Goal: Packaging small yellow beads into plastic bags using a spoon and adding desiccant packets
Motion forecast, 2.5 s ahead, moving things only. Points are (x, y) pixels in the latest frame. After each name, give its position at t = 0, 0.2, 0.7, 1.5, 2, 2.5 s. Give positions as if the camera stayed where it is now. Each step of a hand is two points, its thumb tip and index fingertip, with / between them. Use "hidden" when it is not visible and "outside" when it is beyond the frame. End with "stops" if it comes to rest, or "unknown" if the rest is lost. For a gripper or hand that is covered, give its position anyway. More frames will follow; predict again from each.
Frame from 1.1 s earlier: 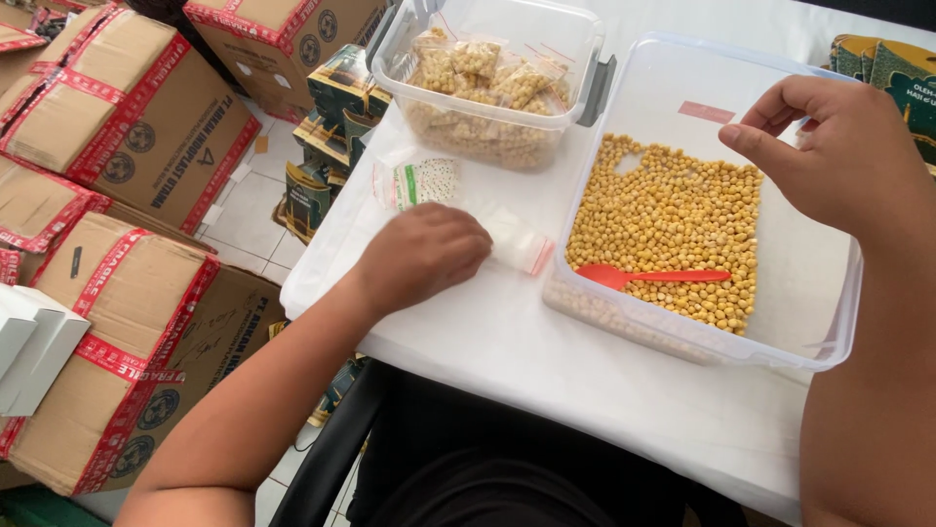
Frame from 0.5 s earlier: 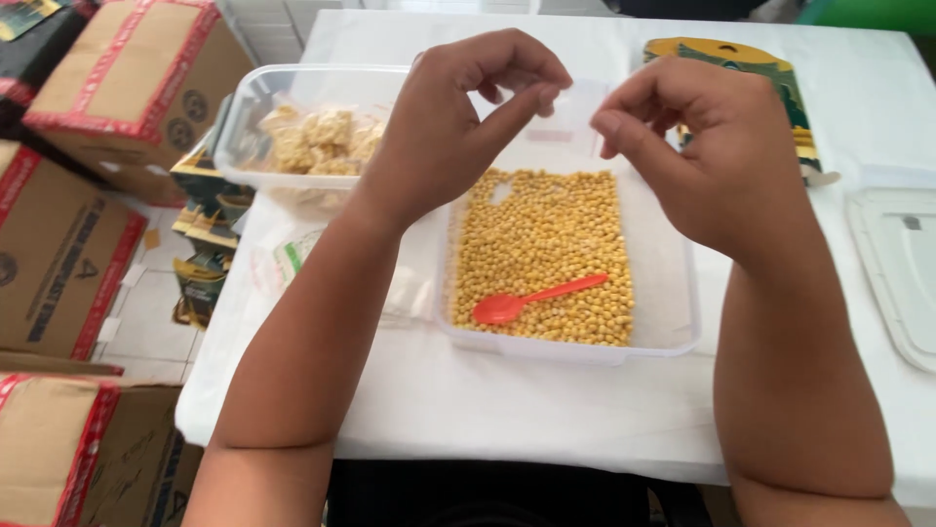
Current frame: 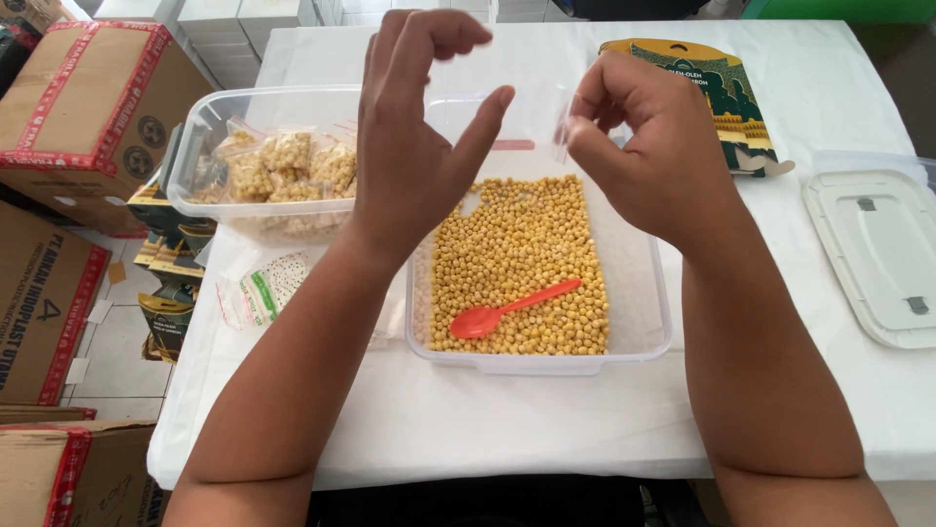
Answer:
small clear plastic zip bag: (556, 122) (553, 123) (550, 118) (536, 127) (542, 140) (540, 142)
left hand: (505, 85)/(482, 47) (539, 117)/(514, 132) (551, 134)/(538, 151) (557, 136)/(517, 164) (522, 136)/(504, 149) (525, 141)/(516, 149)
right hand: (576, 128)/(586, 135) (557, 131)/(578, 140) (529, 134)/(587, 95) (537, 127)/(544, 134) (563, 133)/(568, 139) (556, 137)/(558, 151)

